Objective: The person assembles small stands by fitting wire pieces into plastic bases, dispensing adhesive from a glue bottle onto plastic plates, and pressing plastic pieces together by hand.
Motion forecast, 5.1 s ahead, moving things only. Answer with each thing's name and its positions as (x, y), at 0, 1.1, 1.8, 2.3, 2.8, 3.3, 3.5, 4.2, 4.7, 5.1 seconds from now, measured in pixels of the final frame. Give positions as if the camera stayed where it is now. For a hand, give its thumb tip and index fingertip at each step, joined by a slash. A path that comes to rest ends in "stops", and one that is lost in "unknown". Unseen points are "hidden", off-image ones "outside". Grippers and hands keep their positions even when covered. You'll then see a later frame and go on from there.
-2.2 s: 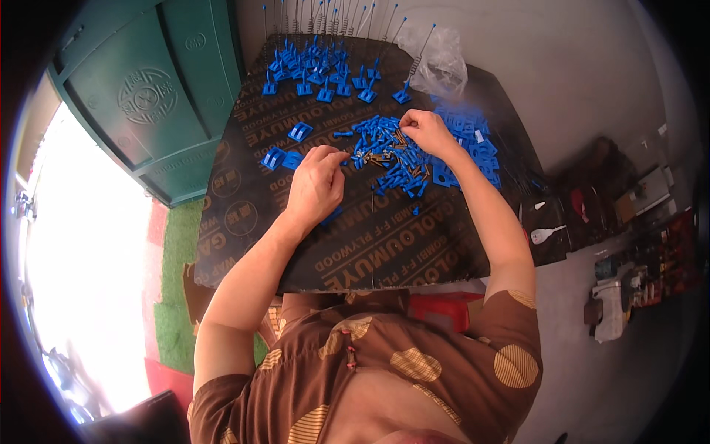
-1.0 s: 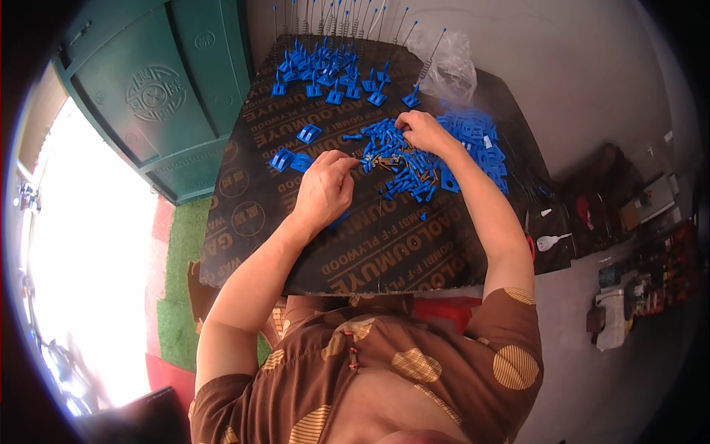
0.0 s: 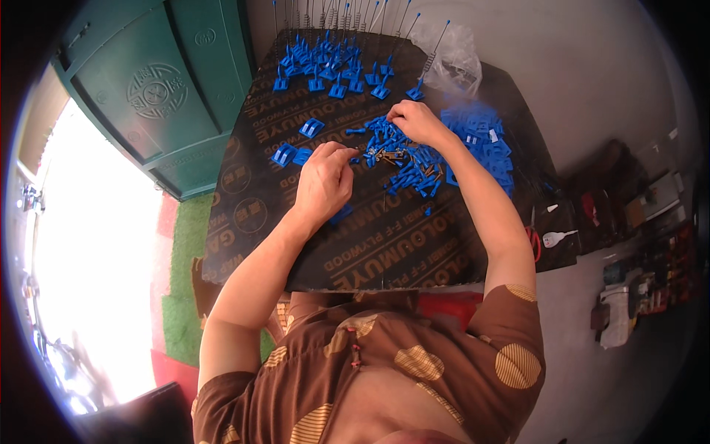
right hand: (393, 120)/(391, 118) (392, 124)/(383, 127) (398, 133)/(387, 135) (396, 134)/(381, 133) (395, 143)/(379, 141) (386, 139)/(373, 136) (388, 140)/(374, 137) (393, 156)/(377, 150) (412, 158)/(398, 152) (413, 162)/(398, 155)

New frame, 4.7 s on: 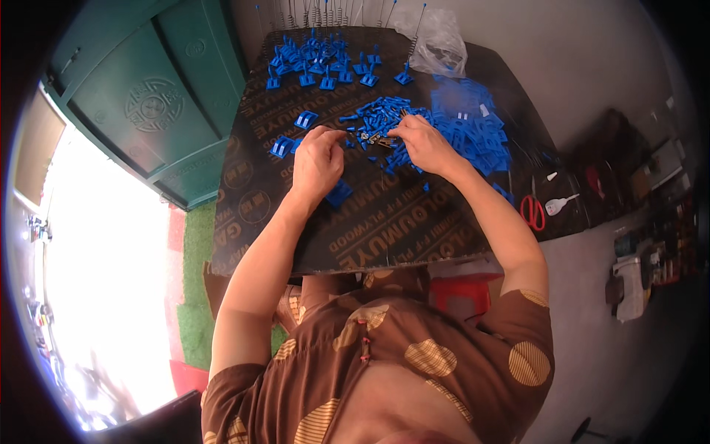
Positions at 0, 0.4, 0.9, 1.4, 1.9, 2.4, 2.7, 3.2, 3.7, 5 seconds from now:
blue plastic plate with round hole: (500, 192) (500, 192) (500, 192) (500, 192) (485, 193) (461, 200) (458, 200) (438, 214) (408, 217) (394, 215)
left hand: (335, 144)/(342, 136) (333, 143)/(340, 136) (330, 142)/(338, 135) (330, 142)/(339, 134) (328, 153)/(333, 143) (344, 217)/(352, 207) (377, 226)/(386, 217) (388, 227)/(397, 221) (393, 218)/(398, 219) (380, 216)/(399, 203)
right hand: (406, 139)/(392, 134) (408, 142)/(393, 137) (460, 172)/(453, 161) (512, 201)/(511, 192) (481, 210)/(481, 197) (470, 205)/(474, 195) (460, 207)/(469, 196) (447, 209)/(437, 199) (426, 220)/(419, 212) (403, 228)/(403, 218)

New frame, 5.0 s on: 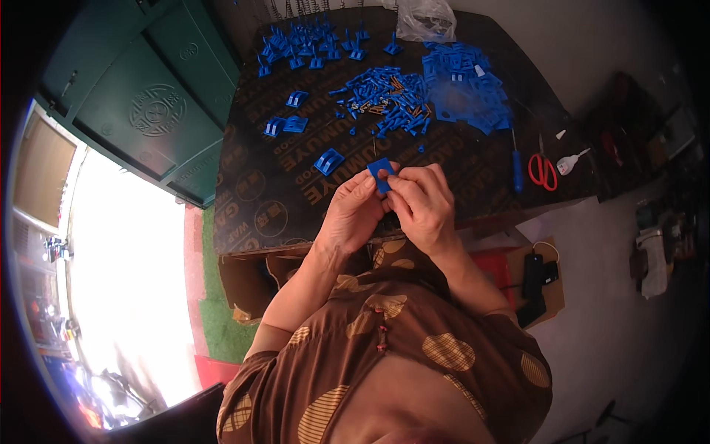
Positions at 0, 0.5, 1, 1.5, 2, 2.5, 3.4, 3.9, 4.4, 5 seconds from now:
blue plastic plate with round hole: (383, 175) (374, 177) (366, 176) (367, 179) (356, 179) (354, 177) (359, 177) (360, 177) (362, 178) hidden
white glue bottle with thin nozzle: (567, 164) (567, 164) (567, 164) (569, 162) (509, 159) (439, 170) (427, 162) (428, 152) stops
left hand: (368, 177)/(390, 165) (357, 178)/(384, 173) (347, 178)/(375, 170) (345, 182)/(377, 173) (329, 185)/(368, 172) (330, 181)/(365, 170) (338, 180)/(370, 173) (339, 179)/(374, 171) (342, 180)/(377, 172) unknown
right hand: (398, 191)/(394, 178) (434, 191)/(439, 179) (562, 179)/(573, 177) (564, 164)/(570, 165) (509, 170)/(506, 156) (449, 178)/(441, 166) (444, 159)/(429, 166) (442, 153)/(421, 150) (438, 151)/(423, 146) (435, 155)/(425, 147)

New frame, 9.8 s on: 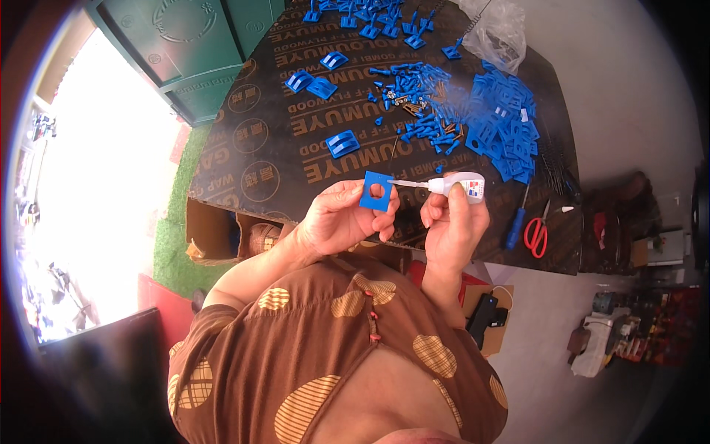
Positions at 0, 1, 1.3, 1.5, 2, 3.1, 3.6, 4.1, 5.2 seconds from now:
right hand: (457, 187)/(449, 178) (457, 190)/(450, 178) (453, 194)/(453, 181) (448, 198)/(452, 184) (451, 196)/(452, 182) (448, 187)/(441, 176) (443, 189)/(441, 177) stops

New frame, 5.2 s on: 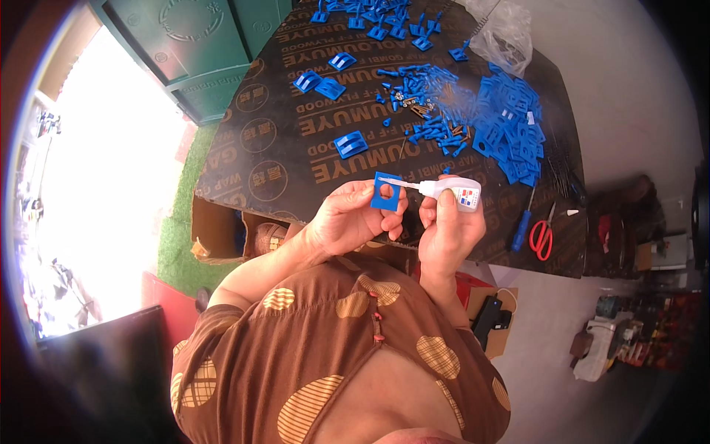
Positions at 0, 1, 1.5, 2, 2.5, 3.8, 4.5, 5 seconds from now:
white glue bottle with thin nozzle: (454, 192) (457, 192) (454, 198) (457, 186) (452, 202) (451, 209) (455, 199) (462, 207)
left hand: (365, 183)/(398, 193) (363, 182)/(393, 192) (363, 183)/(393, 192) (362, 180)/(398, 191) (360, 178)/(393, 184) (361, 179)/(390, 185) (360, 178)/(384, 186) (360, 177)/(381, 186)
right hand: (447, 191)/(445, 178) (450, 191)/(446, 177) (443, 196)/(447, 181) (458, 187)/(445, 176) (447, 203)/(440, 189) (436, 211)/(439, 195) (454, 199)/(443, 189) (457, 206)/(451, 193)

